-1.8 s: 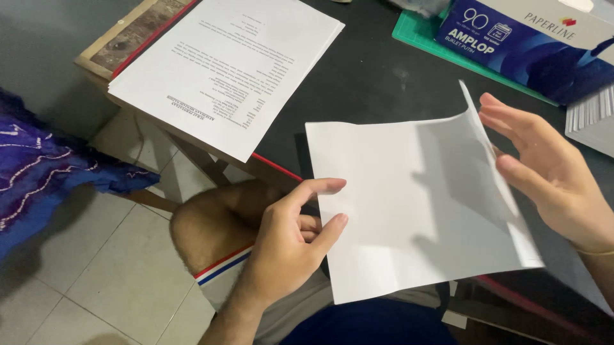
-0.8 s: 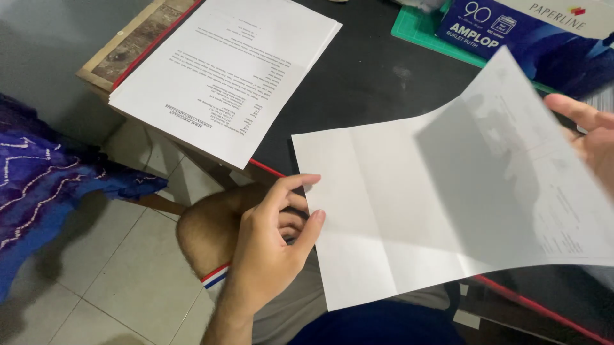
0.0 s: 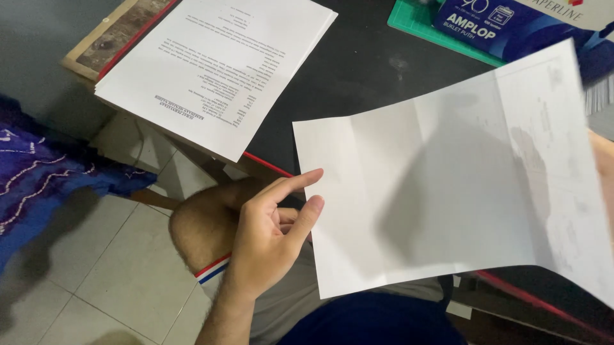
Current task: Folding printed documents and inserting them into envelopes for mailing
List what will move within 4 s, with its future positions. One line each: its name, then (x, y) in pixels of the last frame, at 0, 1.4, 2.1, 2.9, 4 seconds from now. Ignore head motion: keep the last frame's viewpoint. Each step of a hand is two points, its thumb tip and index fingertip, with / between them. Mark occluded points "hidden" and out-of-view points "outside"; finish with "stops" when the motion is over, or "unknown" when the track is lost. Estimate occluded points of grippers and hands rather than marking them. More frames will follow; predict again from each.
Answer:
white printed form sheet: (441, 187) (436, 193) (376, 181) (376, 263) (370, 261)
left hand: (319, 201)/(322, 174) (326, 202)/(316, 156) (337, 209)/(308, 152) (301, 279)/(334, 216) (355, 230)/(373, 220)
right hand: (555, 127)/(525, 103) (542, 147)/(519, 117) (453, 125)/(416, 85) (421, 214)/(407, 189) (382, 245)/(389, 238)

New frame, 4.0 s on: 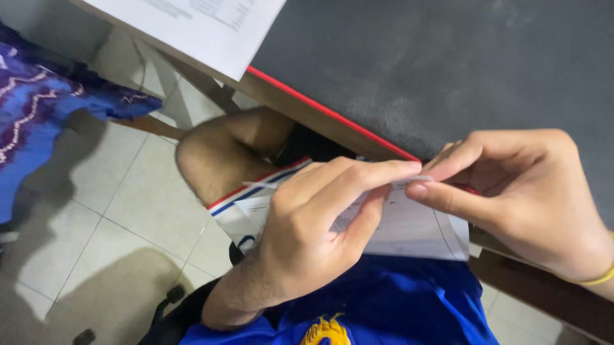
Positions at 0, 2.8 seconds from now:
white printed form sheet: (398, 220) (497, 121)
left hand: (384, 182)/(411, 170) (397, 72)/(419, 37)
right hand: (413, 199)/(424, 191) outside

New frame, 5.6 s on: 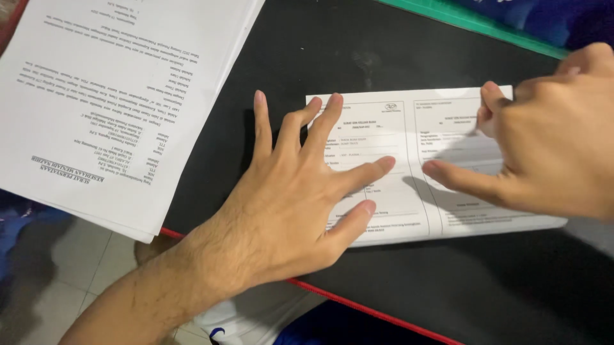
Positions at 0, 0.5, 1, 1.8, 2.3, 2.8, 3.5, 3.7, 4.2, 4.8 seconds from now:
white printed form sheet: (419, 165) (417, 193) (412, 203) (414, 202) (413, 194) (412, 184) (410, 191) (420, 197) (416, 208) (413, 202)
left hand: (372, 207)/(392, 160) (385, 194)/(368, 192) (395, 238)/(366, 197) (394, 254)/(367, 199) (394, 256)/(369, 199) (387, 263)/(372, 201) (306, 291)/(377, 183) (306, 291)/(397, 174) (307, 289)/(398, 173) (307, 288)/(384, 183)
right hand: (430, 168)/(508, 134) (384, 214)/(507, 177) (393, 253)/(491, 178) (412, 282)/(493, 188) (468, 277)/(501, 183) (514, 263)/(519, 152) (517, 267)/(518, 164) (458, 261)/(508, 156) (403, 242)/(520, 181) (332, 265)/(398, 243)

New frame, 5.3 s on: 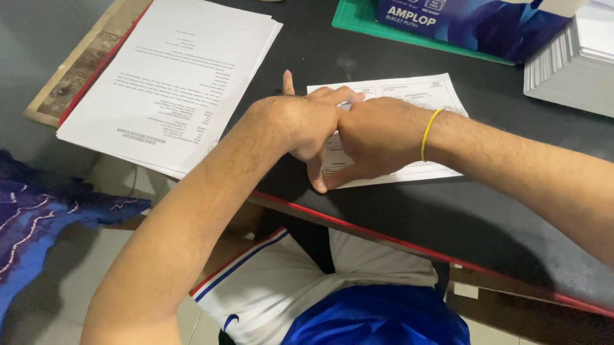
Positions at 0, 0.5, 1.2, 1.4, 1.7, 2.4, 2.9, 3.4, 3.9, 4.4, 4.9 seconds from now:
left hand: (318, 197)/(348, 137) (315, 196)/(371, 123) (314, 199)/(373, 121) (315, 198)/(373, 120) (314, 207)/(370, 114) (336, 130)/(307, 83) (334, 129)/(325, 86) (339, 131)/(327, 81) (332, 131)/(322, 62) (363, 192)/(364, 151) (433, 148)/(441, 144)
right hand: (326, 189)/(368, 160) (378, 187)/(420, 164) (478, 182)/(527, 160) (479, 182)/(523, 155) (481, 183)/(516, 154) (450, 115)/(447, 80) (444, 119)/(438, 84) (447, 108)/(466, 55) (457, 103)/(463, 79) (483, 140)/(462, 133) (459, 159)/(455, 133)

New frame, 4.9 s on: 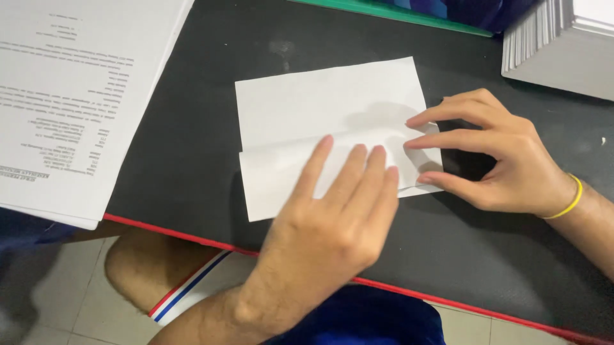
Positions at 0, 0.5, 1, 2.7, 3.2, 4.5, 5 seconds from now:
white printed form sheet: (336, 138) (341, 132) (357, 125) (355, 130) (336, 129) (346, 126) (337, 129)
left hand: (377, 182)/(389, 174) (391, 184)/(392, 188) (408, 189)/(409, 187) (354, 196)/(349, 180) (333, 195)/(336, 183) (324, 196)/(324, 187) (317, 198)/(345, 191)
right hand: (419, 176)/(413, 145) (427, 165)/(417, 138) (437, 165)/(424, 141) (463, 221)/(436, 197) (418, 193)/(389, 190) (446, 205)/(416, 191) (399, 245)/(403, 192)

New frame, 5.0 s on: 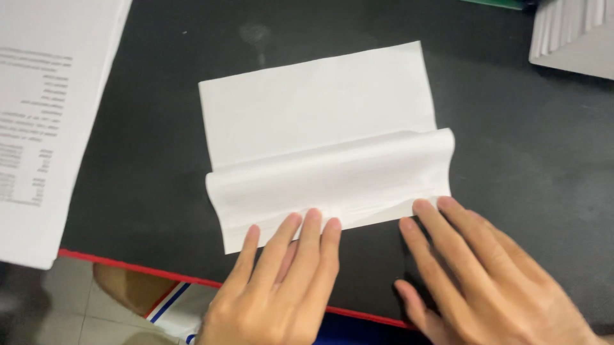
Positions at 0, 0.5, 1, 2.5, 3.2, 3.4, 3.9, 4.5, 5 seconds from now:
white printed form sheet: (324, 147) (329, 148) (331, 146) (313, 156) (315, 151) (317, 146) (314, 152) (328, 143) (313, 149)
left hand: (300, 241)/(334, 227) (321, 256)/(338, 226) (325, 253)/(339, 224) (297, 226)/(308, 222) (306, 226)/(322, 217) (320, 233)/(329, 218) (307, 245)/(314, 219) (293, 246)/(299, 228) (295, 230)/(305, 197)
right hand: (399, 284)/(404, 222) (396, 288)/(409, 223) (400, 289)/(380, 245) (376, 230)/(328, 152) (410, 205)/(387, 142) (410, 206)/(387, 142) (399, 196)/(345, 140) (436, 170)/(340, 142) (410, 193)/(328, 162)

